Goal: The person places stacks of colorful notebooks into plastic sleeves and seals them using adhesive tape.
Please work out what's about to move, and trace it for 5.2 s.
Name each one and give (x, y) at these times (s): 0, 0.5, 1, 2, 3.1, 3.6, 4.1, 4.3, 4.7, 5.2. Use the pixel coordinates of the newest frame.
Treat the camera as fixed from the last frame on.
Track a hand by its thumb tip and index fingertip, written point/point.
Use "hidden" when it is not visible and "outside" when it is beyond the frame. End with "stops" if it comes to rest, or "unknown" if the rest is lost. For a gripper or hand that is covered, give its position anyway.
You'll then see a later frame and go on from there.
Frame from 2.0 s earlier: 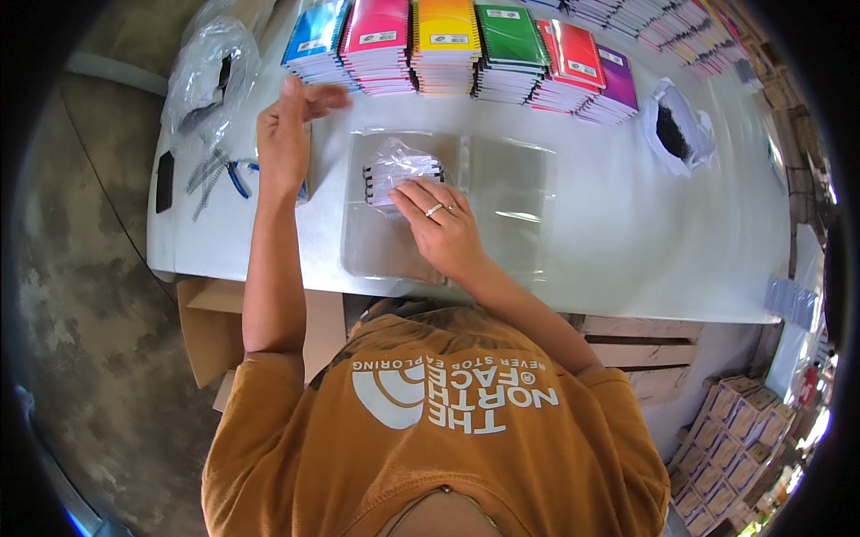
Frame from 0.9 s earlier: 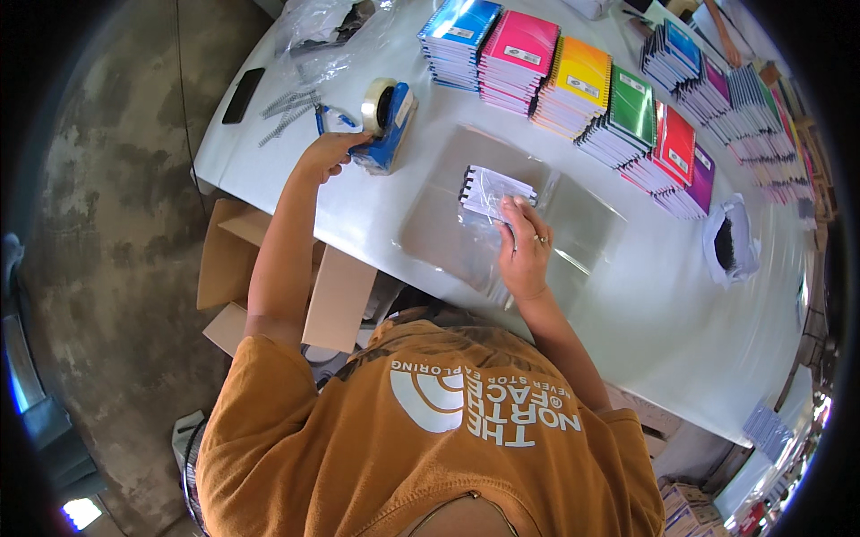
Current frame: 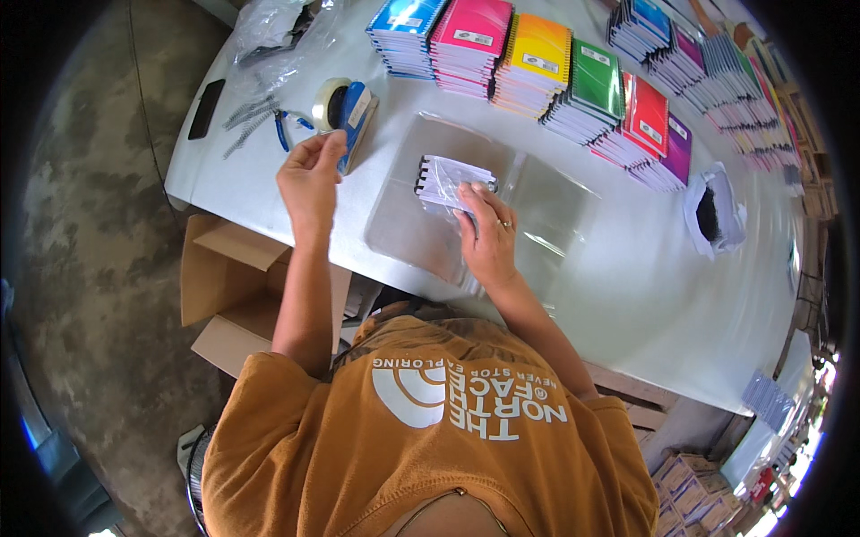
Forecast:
plastic-wrapped notebook pack with purple cover: (454, 184) (459, 184) (453, 182) (639, 286) (664, 317) stops
stack of assorted spiral notebooks: hidden hidden hidden (683, 151) (704, 184) (661, 201) (641, 178) (637, 181) (619, 190) (604, 194)
left hand: (338, 137)/(338, 144) (304, 202)/(304, 211) (439, 199)/(433, 228) (423, 232)/(404, 189) (681, 121)/(679, 101) (598, 110)/(599, 82) (623, 157)/(639, 136) (589, 117)/(599, 98) (549, 80)/(555, 57) (586, 140)/(599, 125)
right hand: (459, 213)/(465, 192) (463, 211)/(467, 194) (462, 214)/(467, 192) (633, 322)/(655, 304) (705, 187)/(707, 175) (675, 205)/(666, 187) (658, 184)/(657, 169) (662, 188)/(653, 172) (637, 190)/(630, 172) (654, 191)/(608, 164)

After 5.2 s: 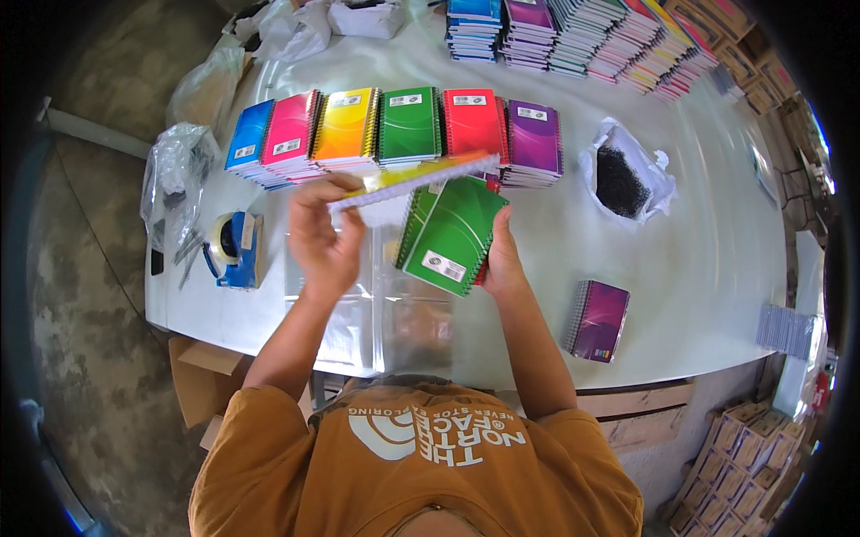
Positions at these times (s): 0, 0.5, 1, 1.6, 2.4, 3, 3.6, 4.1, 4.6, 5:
stack of assorted spiral notebooks: (451, 235) (441, 243) (429, 252) (418, 265) (350, 324) (301, 339) (338, 309) (346, 299) (362, 294) (353, 306)
left hand: (368, 211)/(360, 196) (342, 152)/(342, 135) (302, 162)/(309, 132) (298, 172)/(303, 142) (315, 286)/(320, 274) (327, 373)/(344, 355) (349, 334)/(335, 280) (350, 320)/(344, 275) (223, 189)/(215, 176) (233, 163)/(227, 151)
right hand: (506, 205)/(458, 197) (456, 230)/(440, 215) (444, 243)/(427, 232) (428, 254)/(414, 243) (380, 267)/(352, 274) (331, 315)/(319, 292) (332, 341)/(360, 283) (344, 320)/(366, 281) (372, 286)/(376, 272) (367, 292)/(363, 285)

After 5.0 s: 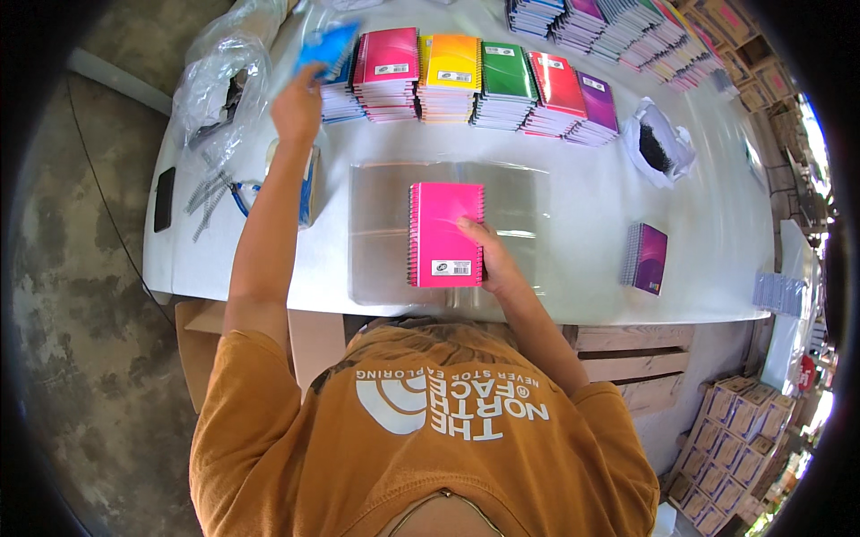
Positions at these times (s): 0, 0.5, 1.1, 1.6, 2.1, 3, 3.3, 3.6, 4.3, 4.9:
left hand: (311, 77)/(307, 63) (402, 210)/(413, 179) (430, 267)/(427, 231) (420, 223)/(387, 224) (394, 232)/(383, 223) (365, 249)/(364, 259) (372, 236)/(370, 250) (398, 244)/(391, 247) (442, 246)/(426, 194) (457, 296)/(463, 272)
right hand: (464, 219)/(448, 217) (459, 237)/(445, 217) (436, 266)/(463, 223) (481, 222)/(499, 226) (511, 241)/(516, 233) (472, 281)/(460, 285) (525, 266)/(523, 264) (500, 252)/(503, 246) (437, 245)/(440, 247) (442, 245)/(443, 244)

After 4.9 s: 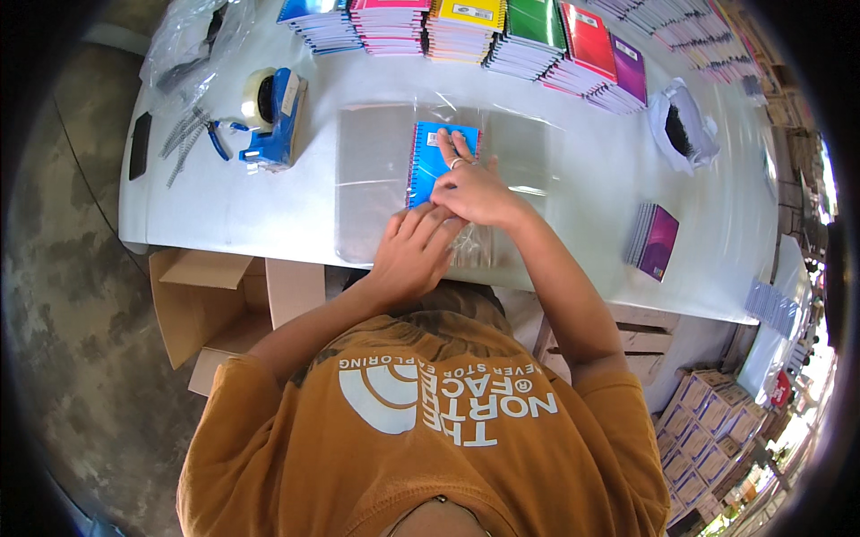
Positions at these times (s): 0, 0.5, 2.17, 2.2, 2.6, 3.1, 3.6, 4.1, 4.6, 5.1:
stack of assorted spiral notebooks: (442, 166) (439, 169) (439, 171) (440, 171) (441, 171) (434, 168) (436, 136) (445, 132) (430, 131) (429, 134)
clear plastic wrapping sheet: (442, 181) (436, 182) (436, 181) (437, 181) (439, 184) (434, 179) (436, 139) (446, 132) (430, 133) (427, 140)
left hand: (451, 253)/(460, 227) (241, 142)/(242, 142) (251, 196)/(256, 199) (253, 195)/(257, 198) (349, 144)/(355, 148) (408, 146)/(383, 122) (413, 146)/(406, 115) (448, 153)/(410, 90) (426, 169)/(436, 149) (255, 153)/(262, 160)
right hand: (438, 194)/(439, 193) (454, 204)/(442, 200) (449, 205)/(440, 158) (448, 205)/(440, 158) (447, 206)/(442, 131) (438, 188)/(466, 118) (456, 126)/(462, 101) (435, 168)/(435, 131) (440, 152)/(459, 118) (447, 151)/(464, 117)

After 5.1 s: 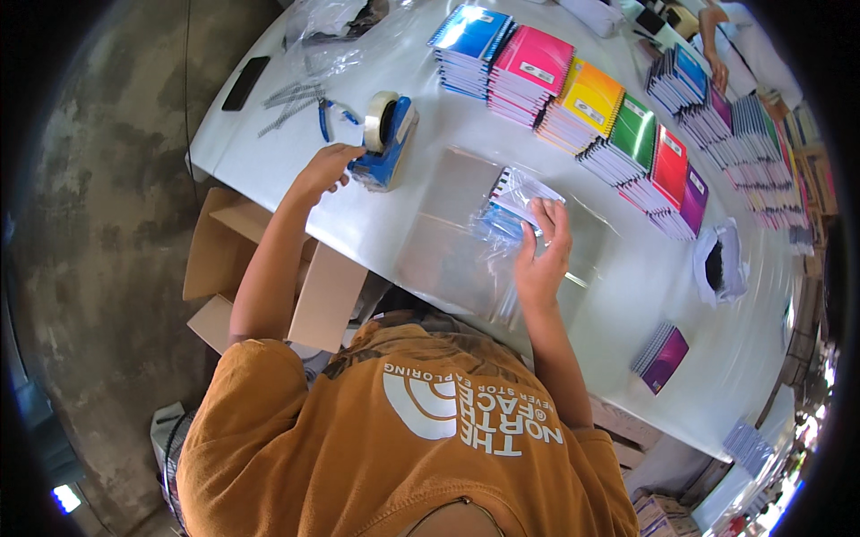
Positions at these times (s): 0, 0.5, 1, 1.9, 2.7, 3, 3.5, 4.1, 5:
stack of assorted spiral notebooks: (521, 205) (524, 205) (519, 208) (502, 212) (501, 207) (499, 203) (505, 200) (506, 201) (495, 203)
clear plastic wrapping sheet: (519, 209) (522, 209) (519, 210) (502, 212) (501, 207) (499, 203) (505, 200) (506, 201) (496, 206)
left hand: (360, 149)/(360, 157) (330, 157)/(332, 164) (508, 217)/(489, 240) (454, 167)/(468, 142) (434, 133)/(425, 86) (478, 217)/(473, 187) (476, 209)/(489, 164) (497, 203)/(509, 193) (347, 175)/(358, 181)
right hand: (528, 225)/(554, 203) (527, 226)/(550, 203) (522, 235)/(527, 202) (549, 220)/(573, 167) (485, 222)/(529, 186) (512, 197)/(528, 181) (483, 238)/(497, 207) (493, 228)/(494, 211) (503, 225)/(508, 213)

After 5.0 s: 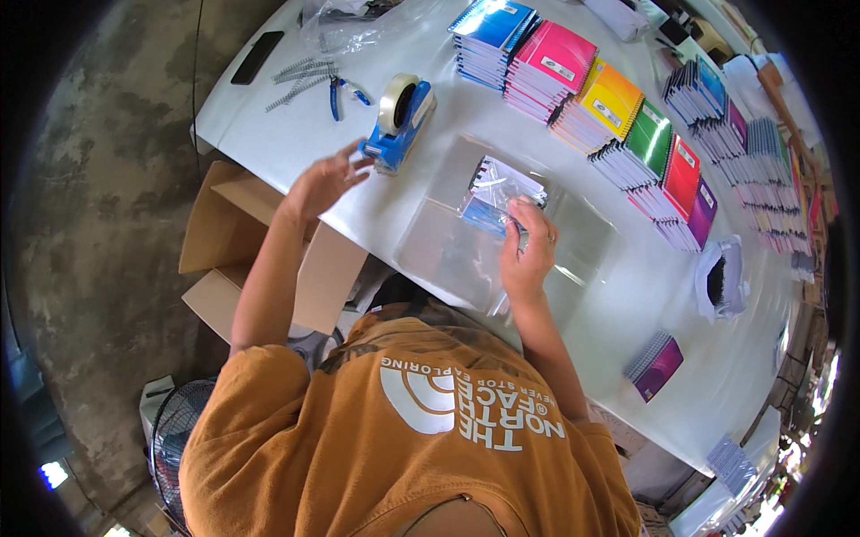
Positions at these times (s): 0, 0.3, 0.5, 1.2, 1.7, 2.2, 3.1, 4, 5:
stack of assorted spiral notebooks: (505, 195) (506, 196) (508, 193) (520, 213) (683, 386) (675, 389) (685, 395) stops
clear plastic wrapping sheet: (505, 197) (506, 198) (507, 196) (520, 213) (683, 386) (675, 389) (685, 395) stops
bunch of red and purple spiral notebooks: hidden hidden hidden (699, 208) (699, 208) (699, 208) (700, 207) (706, 270) (662, 256)
green spiral notebook: hidden hidden hidden (649, 134) (649, 134) (649, 134) (649, 134) (649, 134) (679, 126)
left hand: (354, 155)/(364, 162) (358, 132)/(365, 141) (498, 208)/(484, 238) (469, 235)/(494, 187) (672, 338)/(693, 352) (682, 366)/(681, 353) (689, 236)/(701, 222) (696, 281)/(715, 270) (661, 142)/(663, 124)
right hand: (510, 217)/(517, 206) (510, 218)/(521, 202) (506, 222)/(518, 204) (521, 247)/(549, 195) (636, 385)/(659, 391) (650, 407)/(651, 412) (689, 210)/(697, 216) (704, 274)/(694, 249) (675, 258)/(665, 237)

